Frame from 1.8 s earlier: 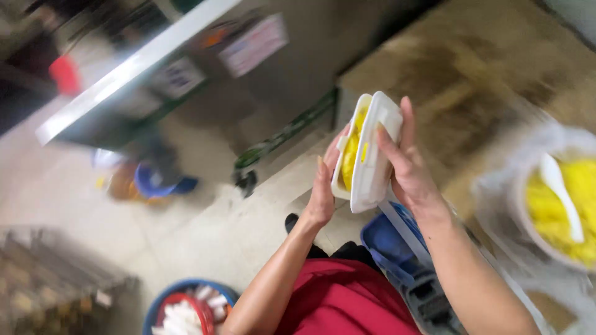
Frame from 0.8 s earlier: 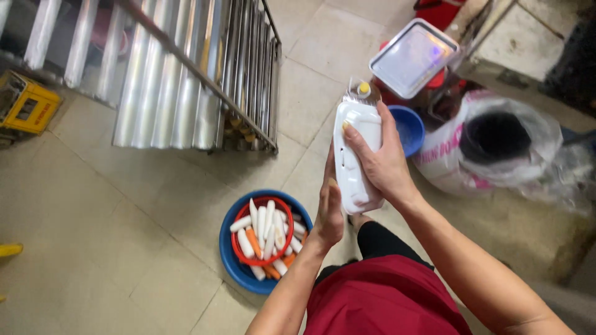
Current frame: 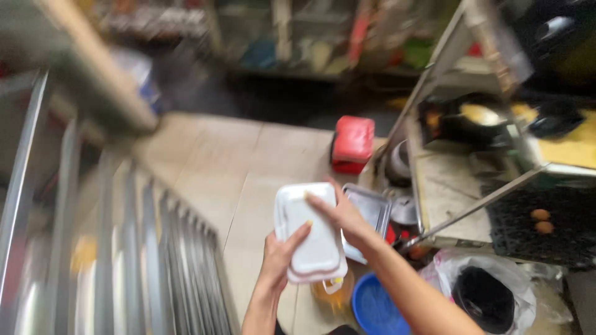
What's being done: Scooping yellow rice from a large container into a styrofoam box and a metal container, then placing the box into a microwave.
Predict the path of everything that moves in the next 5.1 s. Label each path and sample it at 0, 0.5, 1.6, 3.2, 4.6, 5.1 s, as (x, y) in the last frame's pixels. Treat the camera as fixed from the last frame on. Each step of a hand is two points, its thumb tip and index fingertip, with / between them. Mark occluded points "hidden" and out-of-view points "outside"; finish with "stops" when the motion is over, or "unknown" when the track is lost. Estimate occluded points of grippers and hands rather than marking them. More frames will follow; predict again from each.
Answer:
white styrofoam box: (310, 231) (297, 114) (382, 45) outside hidden hidden
black microwave door: hidden outside outside hidden (560, 81) (560, 81)
left hand: (307, 229)/(308, 221) (297, 119)/(301, 123) (384, 32)/(389, 45) unknown
right hand: (311, 197)/(326, 178) (307, 113)/(302, 119) (525, 73)/(546, 81) outside (497, 61)/(515, 75) (400, 179)/(410, 211)

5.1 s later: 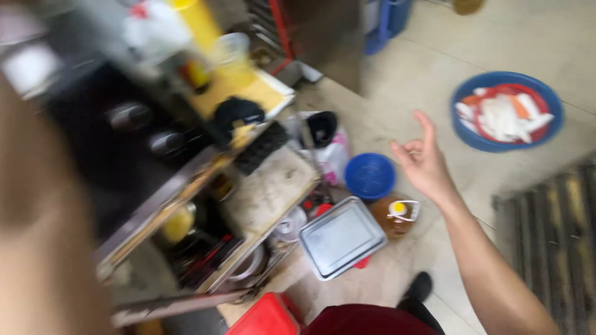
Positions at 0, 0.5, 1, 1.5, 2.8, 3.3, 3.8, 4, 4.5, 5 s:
right hand: (395, 147)/(419, 113) (493, 78)/(488, 71) outside outside outside outside outside outside outside outside

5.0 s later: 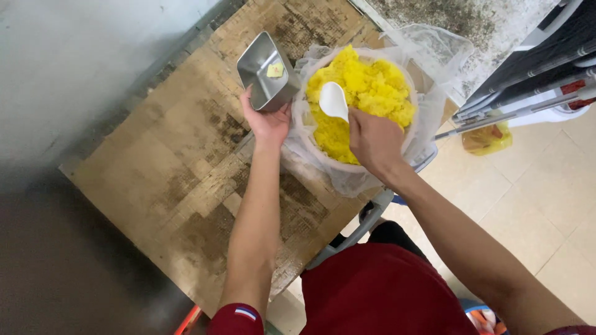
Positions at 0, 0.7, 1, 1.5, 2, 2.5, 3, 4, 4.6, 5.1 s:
small rectangular metal container: (267, 72) (281, 63) (299, 60) (287, 76) (327, 126) (344, 132) (351, 129) (344, 123) (334, 120) (323, 117)
white plastic rice spoon: (339, 106) (333, 96) (338, 103) (367, 90) (456, 105) (415, 106) (410, 122) (370, 124) (417, 102) (388, 112)
small yellow paper note: (275, 71) (281, 65) (290, 56) (272, 72) (328, 126) (343, 132) (348, 128) hidden hidden hidden
left hand: (249, 87)/(266, 77) (258, 75)/(276, 68) (276, 70)/(283, 65) (268, 89)/(269, 78) (308, 135)/(320, 126) (327, 138)/(334, 132) (337, 134)/(341, 129) (329, 130)/(331, 125) (319, 125)/(323, 123) (308, 124)/(315, 120)
right hand: (348, 119)/(344, 114) (347, 103)/(342, 95) (351, 114)/(347, 104) (385, 113)/(379, 101) (465, 122)/(465, 108) (428, 126)/(421, 112) (426, 133)/(415, 127) (398, 154)/(388, 133) (433, 118)/(429, 106) (407, 121)/(399, 115)

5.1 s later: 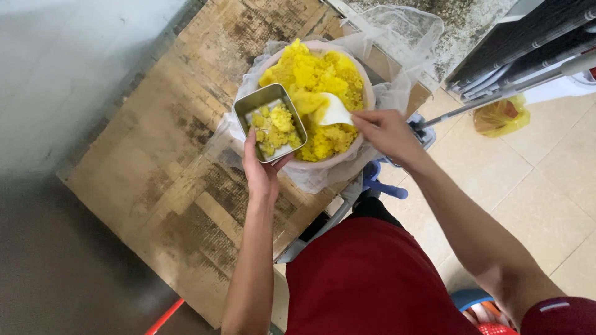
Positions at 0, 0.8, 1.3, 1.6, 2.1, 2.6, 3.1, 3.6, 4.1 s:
small rectangular metal container: (270, 123) (271, 117) (277, 146) (296, 143) (292, 137) (292, 135) (297, 134) (263, 190) (290, 202)
white plastic rice spoon: (338, 113) (288, 111) (383, 137) (356, 138) (364, 144) (360, 124) (343, 120) (364, 87) (355, 95)
left hand: (250, 133)/(267, 125) (249, 132)/(259, 123) (256, 153)/(273, 144) (277, 150)/(282, 141) (272, 143)/(285, 136) (269, 141)/(284, 134) (274, 138)/(282, 131) (247, 199)/(254, 186) (278, 217)/(287, 212)
right hand: (356, 121)/(352, 114) (321, 140)/(313, 118) (402, 140)/(401, 134) (376, 138)/(382, 144) (383, 155)/(378, 147) (375, 138)/(369, 129) (372, 144)/(366, 128) (401, 92)/(382, 74) (378, 69)/(359, 75)

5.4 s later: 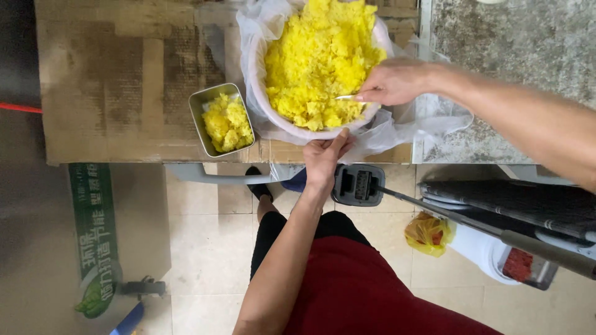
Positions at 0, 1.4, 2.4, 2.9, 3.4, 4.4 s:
small rectangular metal container: (222, 120) (222, 120) (232, 115) (227, 130) (277, 237) (213, 123)
white plastic rice spoon: (348, 98) (363, 85) (359, 63) (314, 113) (333, 103) (367, 85)
left hand: (345, 133)/(348, 129) (330, 84)/(314, 70) (216, 118)/(210, 131) (200, 146)/(200, 151) (190, 252)/(169, 262) (196, 140)/(198, 147)
right hand: (365, 102)/(380, 106) (379, 85)/(377, 97) (376, 66)/(372, 72) (353, 129)/(346, 140) (341, 188)/(324, 156) (414, 106)/(386, 74)

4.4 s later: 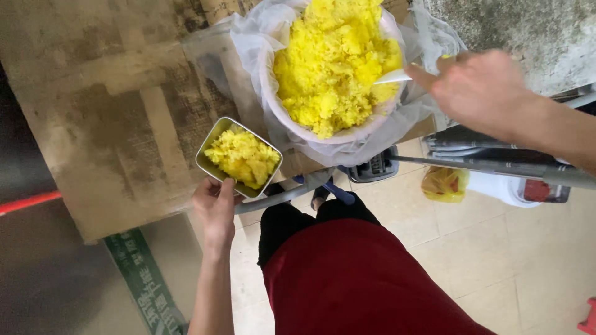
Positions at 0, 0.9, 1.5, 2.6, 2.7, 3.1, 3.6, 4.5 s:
small rectangular metal container: (239, 156) (250, 143) stops
white plastic rice spoon: (394, 77) (374, 84) (370, 93) (354, 98) (349, 97) (349, 92) (345, 97) (367, 50)
left hand: (229, 178)/(232, 184) (341, 148)/(332, 140) (342, 129)/(342, 128) (346, 141)/(329, 134) (344, 137)/(326, 130) (353, 131)/(328, 122) (355, 134)/(328, 124) (314, 89)/(304, 83)
right hand: (451, 86)/(410, 61) (400, 81)/(407, 83) (382, 102)/(385, 103) (390, 97)/(394, 106) (370, 100)/(377, 104) (359, 100)/(367, 103) (368, 96)/(375, 100) (385, 56)/(389, 65)

